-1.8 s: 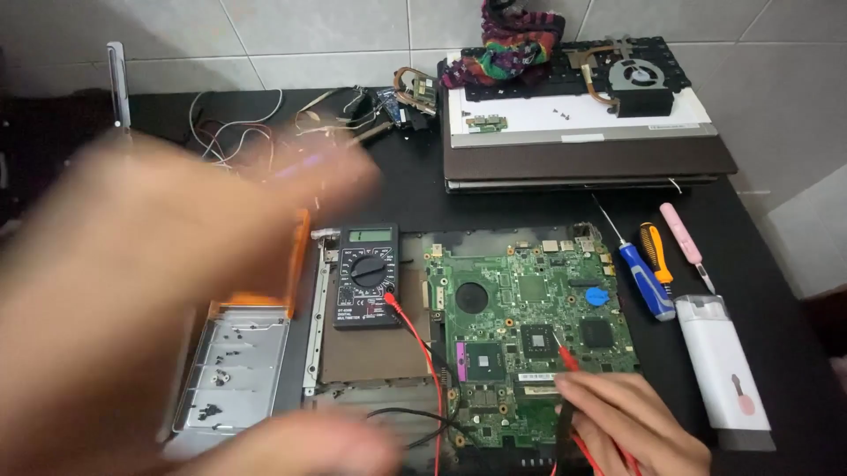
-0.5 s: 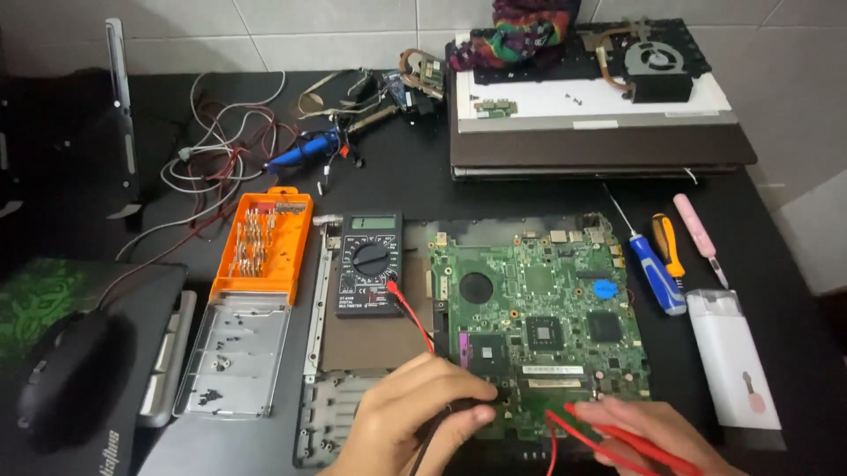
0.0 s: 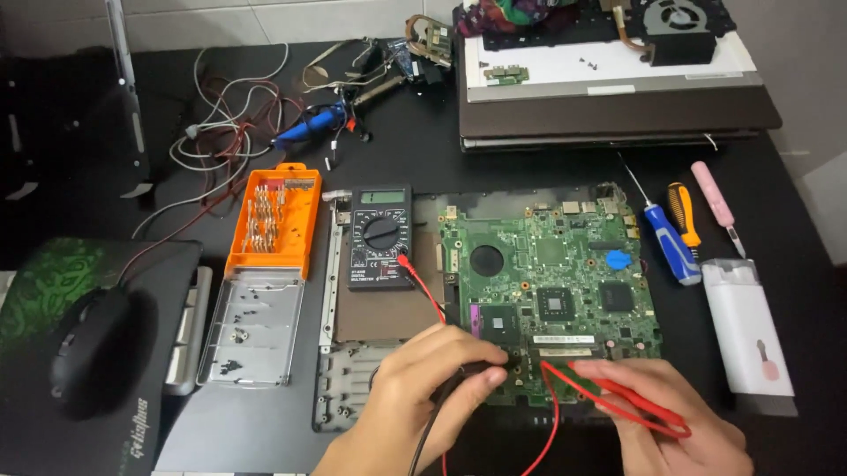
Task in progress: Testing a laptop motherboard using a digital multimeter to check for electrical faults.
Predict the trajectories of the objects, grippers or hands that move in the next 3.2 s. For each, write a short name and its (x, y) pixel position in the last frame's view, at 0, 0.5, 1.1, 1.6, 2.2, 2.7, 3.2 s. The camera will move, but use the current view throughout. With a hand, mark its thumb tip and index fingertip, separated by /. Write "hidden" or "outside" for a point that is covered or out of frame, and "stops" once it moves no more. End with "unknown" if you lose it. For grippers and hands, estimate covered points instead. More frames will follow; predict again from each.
red multimeter probe: (633, 398) (623, 389) (629, 389) (627, 385) (630, 386) (586, 369) (575, 354)
black multimeter probe: (462, 374) (464, 371) (463, 371) (464, 370) (462, 370) (524, 359) (523, 382)
left hand: (498, 372)/(502, 360) (497, 370)/(504, 356) (498, 374)/(505, 360) (498, 370)/(504, 357) (498, 366)/(505, 356) (513, 378)/(519, 357) (531, 393)/(547, 354)
right hand: (639, 410)/(604, 367) (598, 372)/(591, 360) (601, 374)/(596, 360) (601, 371)/(596, 356) (616, 376)/(595, 355) (593, 406)/(579, 361) (563, 399)/(538, 344)

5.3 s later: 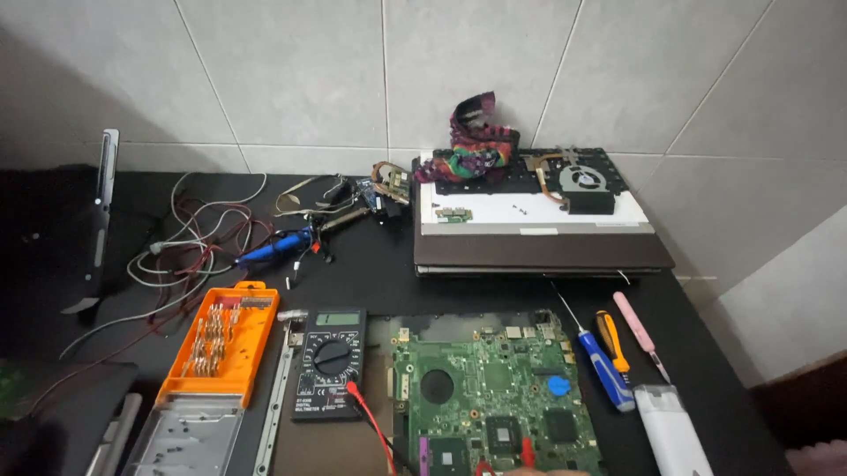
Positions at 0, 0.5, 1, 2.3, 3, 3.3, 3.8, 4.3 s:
red multimeter probe: hidden (520, 449) (522, 457) outside outside outside outside outside

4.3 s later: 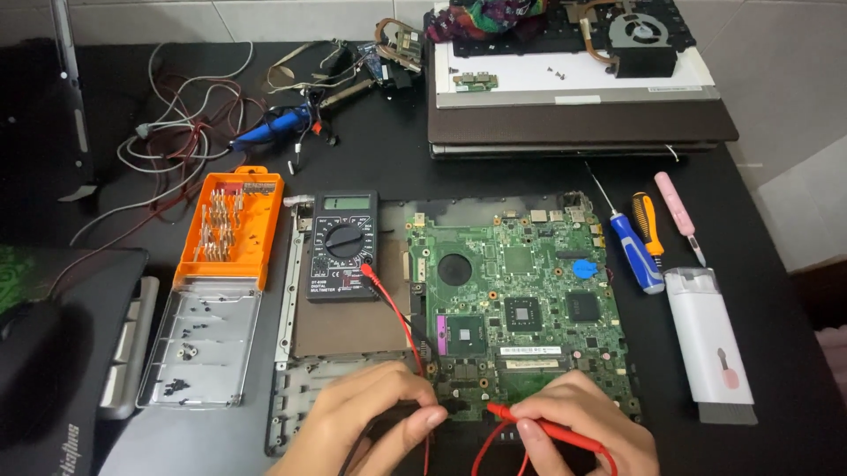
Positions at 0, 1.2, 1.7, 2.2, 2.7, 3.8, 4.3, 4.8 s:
red multimeter probe: (545, 427) (544, 442) (545, 448) (542, 446) (542, 448) (542, 446) (542, 437) (548, 426)
black multimeter probe: (394, 414) (411, 444) (422, 458) (429, 452) (431, 453) (434, 452) hidden hidden
left hand: (440, 409)/(428, 412) (457, 435)/(445, 432) (468, 436)/(460, 435) (470, 431)/(462, 436) (466, 433)/(460, 434) (469, 435)/(463, 433) (479, 426)/(470, 445) (469, 405)/(463, 428)
right hand: (519, 411)/(507, 417) (506, 413)/(497, 432) (504, 418)/(497, 436) (502, 428)/(494, 432) (498, 433)/(492, 434) (500, 433)/(495, 431) (507, 439)/(494, 417) (509, 430)/(521, 431)

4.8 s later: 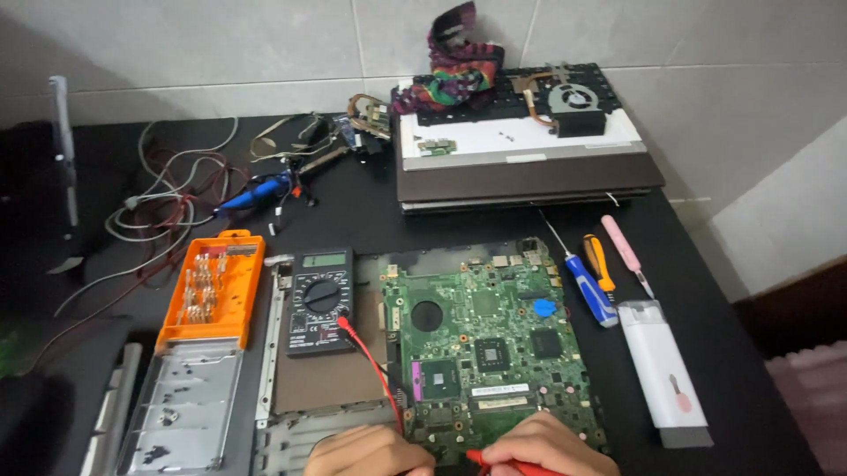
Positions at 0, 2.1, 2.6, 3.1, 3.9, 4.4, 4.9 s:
red multimeter probe: (521, 467) (482, 461) (477, 473) (484, 470) outside (515, 458) (508, 456)
left hand: (435, 448)/(434, 473) (391, 443)/outside (405, 463)/outside (399, 432)/(408, 452) (458, 457)/(462, 456) (438, 440)/(442, 452) (443, 445)/(444, 453)
right hand: (484, 475)/(497, 474) outside outside outside (512, 460)/(496, 463) (482, 431)/(477, 442) (479, 430)/(474, 441)

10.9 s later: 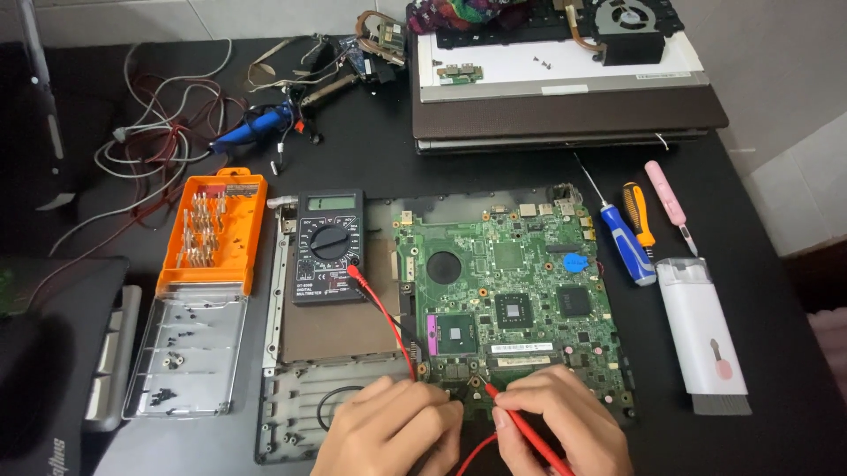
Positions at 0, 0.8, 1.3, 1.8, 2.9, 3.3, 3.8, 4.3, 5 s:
red multimeter probe: (528, 430) (526, 431) (525, 433) (542, 430) (513, 445) (517, 443) (522, 447) (521, 446) (508, 441)
black multimeter probe: (431, 448) (429, 450) (431, 450) (435, 452) (444, 435) (450, 425) stops
left hand: (454, 400)/(454, 415) (451, 400)/(453, 421) (461, 408)/(457, 417) (459, 414)/(464, 427) (412, 434)/(395, 464) (424, 413)/(433, 460) (442, 417)/(436, 471) (436, 422)/(435, 474) (439, 419)/outside
right hand: (499, 398)/(496, 415) (496, 399)/(493, 413) (490, 403)/(486, 414) (516, 400)/(497, 416) (474, 466)/(523, 466) (474, 425)/(498, 454) (501, 419)/(493, 446) (499, 422)/(494, 447) (497, 434)/(493, 457)

